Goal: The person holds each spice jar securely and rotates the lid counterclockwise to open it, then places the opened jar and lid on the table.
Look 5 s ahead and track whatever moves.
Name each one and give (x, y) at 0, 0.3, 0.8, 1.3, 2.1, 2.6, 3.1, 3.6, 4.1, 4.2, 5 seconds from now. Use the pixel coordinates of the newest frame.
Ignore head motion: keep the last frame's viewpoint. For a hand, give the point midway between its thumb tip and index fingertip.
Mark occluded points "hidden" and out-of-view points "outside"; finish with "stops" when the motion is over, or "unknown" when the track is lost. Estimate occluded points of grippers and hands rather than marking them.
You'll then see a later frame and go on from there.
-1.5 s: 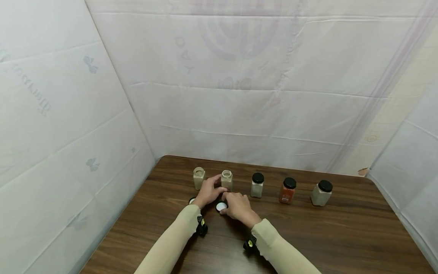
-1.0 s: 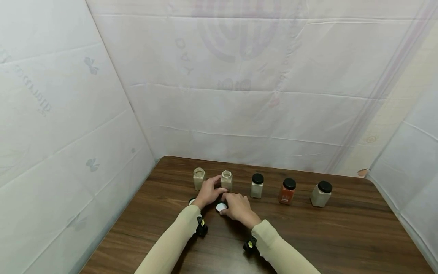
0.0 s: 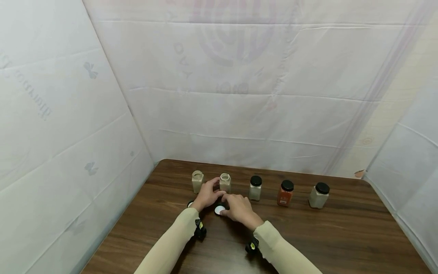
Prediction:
left hand: (220, 186) (219, 185) (219, 185) (217, 182) (214, 184) (212, 187) (216, 189) (220, 190) (231, 190) (234, 190) (241, 186)
right hand: (215, 208) (216, 206) (218, 204) (223, 203) (234, 200) (246, 202) (252, 202) (253, 198) (255, 188) (256, 186) (253, 180)

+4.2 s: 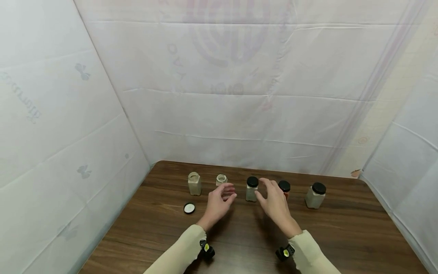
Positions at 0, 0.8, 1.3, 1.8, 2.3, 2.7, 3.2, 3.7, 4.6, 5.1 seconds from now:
left hand: (230, 191) (238, 187) (241, 188) (244, 188) stops

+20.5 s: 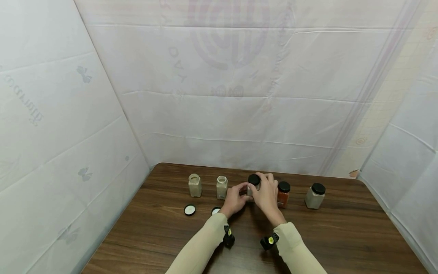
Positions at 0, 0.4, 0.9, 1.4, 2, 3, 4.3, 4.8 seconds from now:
black jar lid with white lining: (254, 179) (255, 179) (256, 180) (256, 182) (256, 186) (257, 190) (249, 214) (247, 219)
right hand: (247, 179) (248, 179) (249, 181) (249, 182) (251, 187) (252, 192) (244, 215) (242, 220)

